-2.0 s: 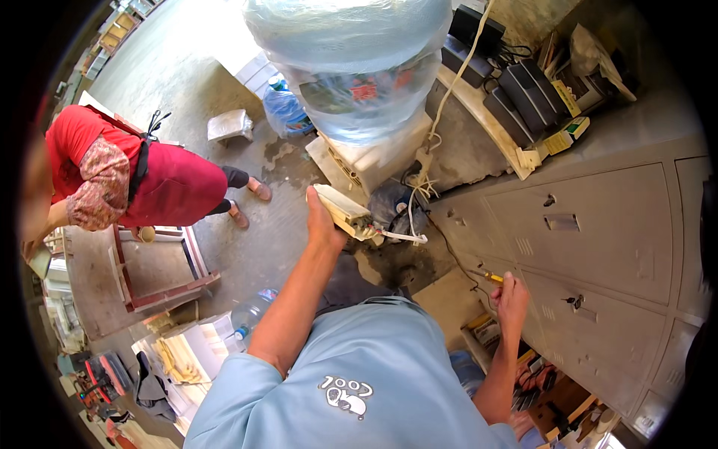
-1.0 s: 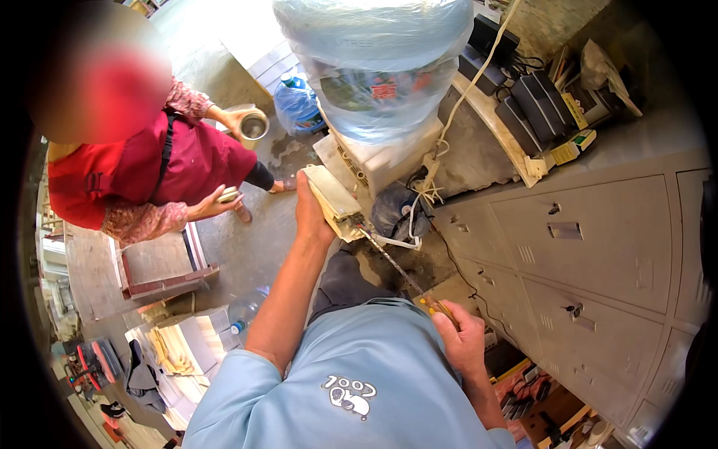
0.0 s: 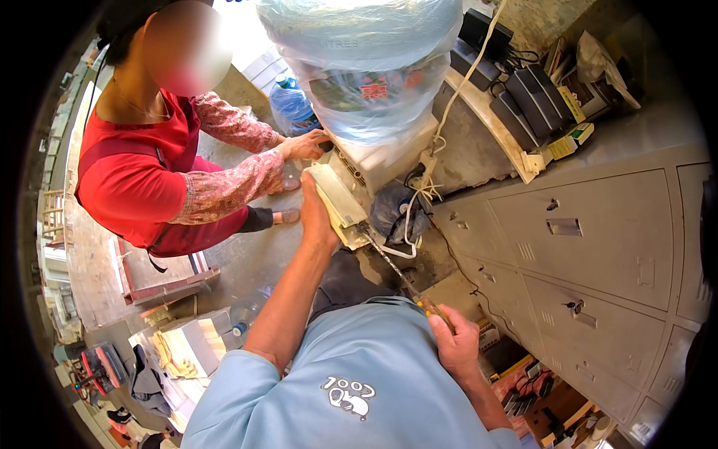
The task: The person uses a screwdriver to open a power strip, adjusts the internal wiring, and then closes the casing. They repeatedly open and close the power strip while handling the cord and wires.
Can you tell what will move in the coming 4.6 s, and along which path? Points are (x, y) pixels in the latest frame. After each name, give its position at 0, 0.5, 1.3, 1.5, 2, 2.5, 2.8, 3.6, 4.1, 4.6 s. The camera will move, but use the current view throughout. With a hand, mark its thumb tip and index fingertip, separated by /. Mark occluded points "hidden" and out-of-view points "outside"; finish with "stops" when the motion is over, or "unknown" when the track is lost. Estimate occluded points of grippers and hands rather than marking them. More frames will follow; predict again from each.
cream power strip with white cord: (338, 205) (339, 203) (338, 204) (338, 204) (337, 205) (341, 205) (340, 204) (370, 174) (413, 192) (413, 194)
long yellow-handled screwdriver: (411, 287) (410, 286) (408, 284) (411, 287) (411, 285) (410, 287) (410, 284) (437, 281) (459, 281) (467, 283)
left hand: (303, 172)/(334, 176) (310, 170)/(340, 173) (308, 173)/(335, 173) (308, 175)/(336, 176) (306, 174)/(334, 172) (309, 174)/(337, 172) (310, 173)/(338, 172) (387, 175)/(358, 167) (435, 206)/(401, 175) (431, 206)/(401, 181)
right hand: (430, 319)/(437, 307) (431, 314)/(434, 306) (427, 311)/(429, 303) (429, 315)/(433, 306) (426, 313)/(429, 305) (423, 315)/(427, 308) (423, 313)/(427, 307) (457, 309)/(454, 307) (471, 303)/(465, 304) (477, 301)/(470, 304)

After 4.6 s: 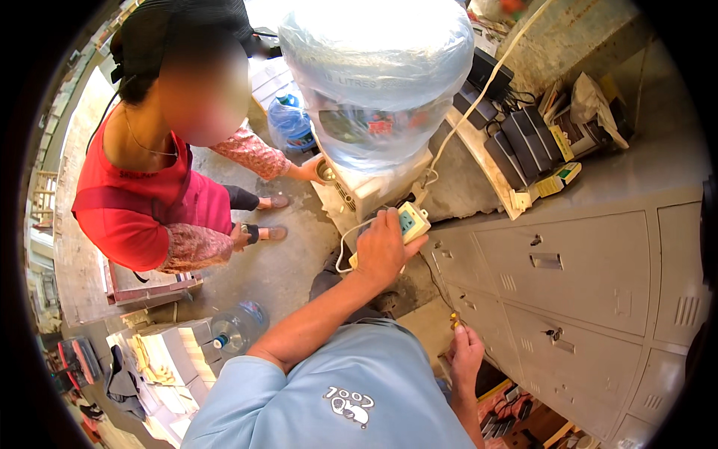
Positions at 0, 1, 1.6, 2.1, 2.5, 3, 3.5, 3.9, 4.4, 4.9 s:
cream power strip with white cord: (405, 226) (343, 220) (346, 219) (346, 222) (349, 226) (368, 234) (396, 254) (420, 266) (435, 265) (435, 268)
long yellow-handled screwdriver: (451, 311) (421, 306) (425, 308) (434, 312) (448, 303) (452, 287) (475, 259) (450, 243) (507, 245) (509, 247)
left hand: (422, 237)/(394, 213) (312, 190)/(341, 190) (316, 190)/(338, 190) (314, 192)/(337, 192) (323, 191)/(345, 191) (369, 230)/(369, 210) (398, 278)/(392, 234) (418, 284)/(422, 248) (365, 232)/(364, 223) (357, 237)/(356, 232)
right hand: (461, 328)/(453, 330) (448, 338)/(443, 332) (449, 334)/(443, 330) (456, 333)/(446, 328) (465, 326)/(453, 319) (459, 317)/(451, 315) (439, 290)/(435, 277) (430, 275)/(440, 262) (481, 267)/(483, 257) (483, 269)/(483, 259)

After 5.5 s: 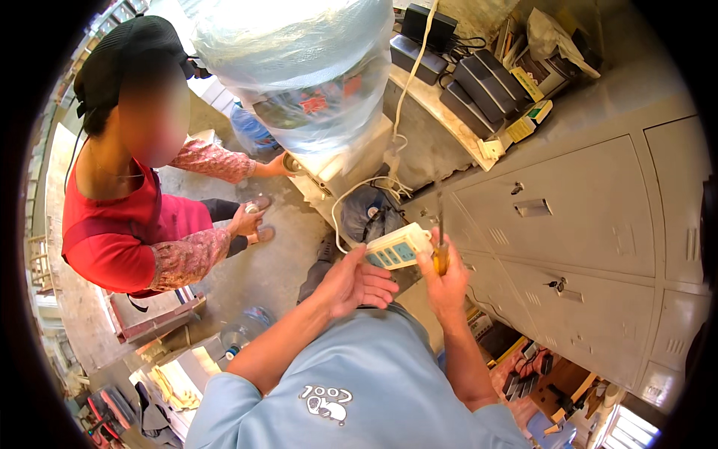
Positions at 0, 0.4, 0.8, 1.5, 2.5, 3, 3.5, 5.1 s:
cream power strip with white cord: (397, 248) (366, 257) (357, 242) (359, 248) (342, 277) (347, 274) (357, 280) (338, 280)
long yellow-handled screwdriver: (440, 224) (342, 326) (482, 250) (566, 430) (466, 344) (412, 328) (427, 321) (421, 300)
left hand: (362, 245)/(388, 275) (351, 234)/(383, 242) (336, 223)/(376, 238) (340, 226)/(380, 236) (331, 274)/(344, 268) (328, 262)/(351, 269) (356, 287)/(364, 272) (342, 295)/(342, 276)
right hand: (421, 255)/(436, 233) (374, 300)/(367, 284) (437, 290)/(433, 286) outside (408, 355)/(403, 346) (413, 336)/(409, 333) (429, 329)/(424, 329) (446, 321)/(450, 304)

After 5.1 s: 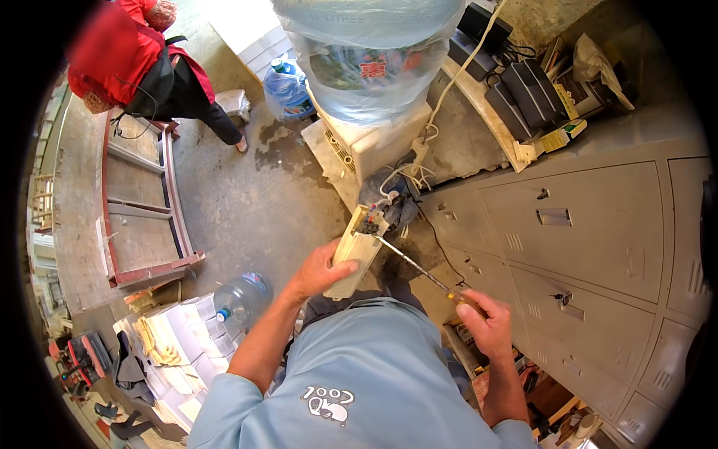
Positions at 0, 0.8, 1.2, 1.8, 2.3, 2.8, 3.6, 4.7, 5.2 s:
cream power strip with white cord: (356, 251) (355, 261) (349, 251) (349, 258) (347, 272) (344, 227) (340, 227) (317, 235) (311, 236)
long yellow-handled screwdriver: (438, 284) (447, 283) (457, 276) (456, 265) (450, 228) (408, 217) (393, 224) (379, 204) (371, 204)
left hand: (358, 267)/(359, 248) (362, 278)/(360, 256) (352, 258)/(363, 243) (344, 258)/(358, 245) (344, 265)/(360, 264) (276, 232)/(322, 223) (319, 199)/(334, 205) (297, 214)/(319, 223) (290, 216)/(314, 225)
right hand: (460, 309)/(465, 293) (470, 301)/(473, 293) (482, 305)/(484, 294) (477, 293)/(467, 290) (436, 243)/(432, 235) (399, 244)/(400, 251) (389, 250)/(398, 262) (381, 234)/(396, 239) (377, 235)/(392, 238)

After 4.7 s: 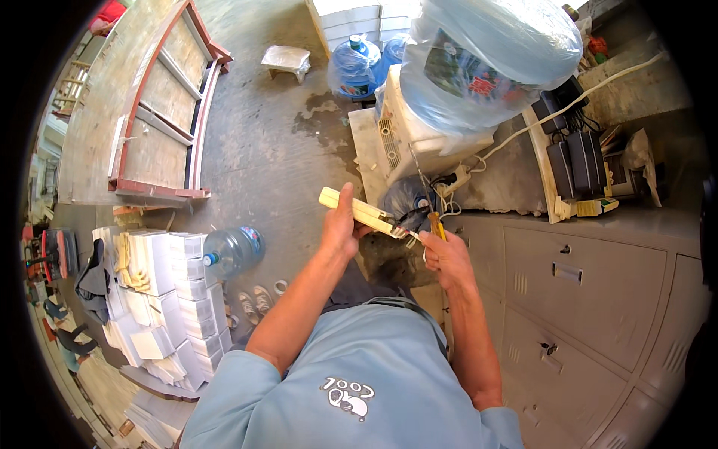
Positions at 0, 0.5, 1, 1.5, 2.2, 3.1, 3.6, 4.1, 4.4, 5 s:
cream power strip with white cord: (360, 212) (355, 211) (355, 211) (354, 208) (355, 207) (342, 197) (344, 200) (343, 201) (345, 205) (342, 207)
long yellow-handled screwdriver: (431, 205) (424, 202) (421, 205) (416, 212) (417, 209) (434, 284) (420, 279) (418, 280) (416, 287) (410, 288)
left hand: (347, 185)/(362, 201) (342, 184)/(358, 201) (345, 186)/(353, 196) (329, 179)/(346, 184) (331, 179)/(349, 183) (314, 174)/(334, 175) (316, 173)/(335, 175) (317, 174)/(336, 177) (320, 178)/(339, 181) (320, 181)/(341, 184)
right hand: (423, 234)/(435, 243) (419, 232)/(432, 241) (418, 234)/(430, 242) (407, 239)/(413, 248) (407, 234)/(411, 246) (449, 315)/(454, 301) (433, 311)/(440, 295) (430, 310)/(438, 295) (425, 313)/(433, 301) (420, 316)/(425, 305)

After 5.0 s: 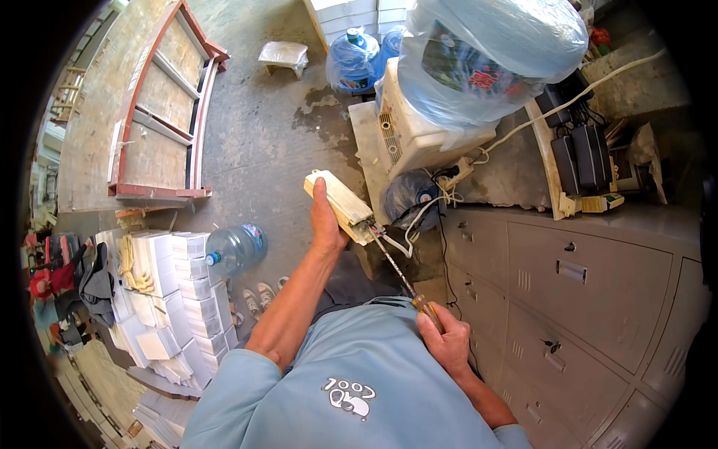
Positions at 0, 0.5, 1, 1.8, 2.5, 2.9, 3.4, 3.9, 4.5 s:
cream power strip with white cord: (341, 207) (338, 203) (341, 206) (344, 210) (347, 208) (345, 207) (343, 205) (348, 209) (364, 215)
long yellow-handled screwdriver: (411, 290) (416, 288) (416, 289) (416, 294) (414, 293) (412, 291) (414, 285) (433, 276) (417, 229)
left hand: (318, 181)/(340, 182) (309, 178)/(330, 178) (313, 178)/(338, 180) (314, 183)/(340, 185) (322, 178)/(349, 186) (319, 178)/(347, 187) (317, 178)/(344, 185) (324, 182)/(353, 191) (335, 186)/(367, 196)
right hand: (421, 317)/(426, 306) (429, 318)/(436, 306) (427, 317)/(433, 305) (426, 323)/(433, 311) (423, 322)/(429, 310) (422, 317)/(425, 308) (428, 311)/(432, 303) (440, 310)/(446, 301) (404, 261)/(407, 268)

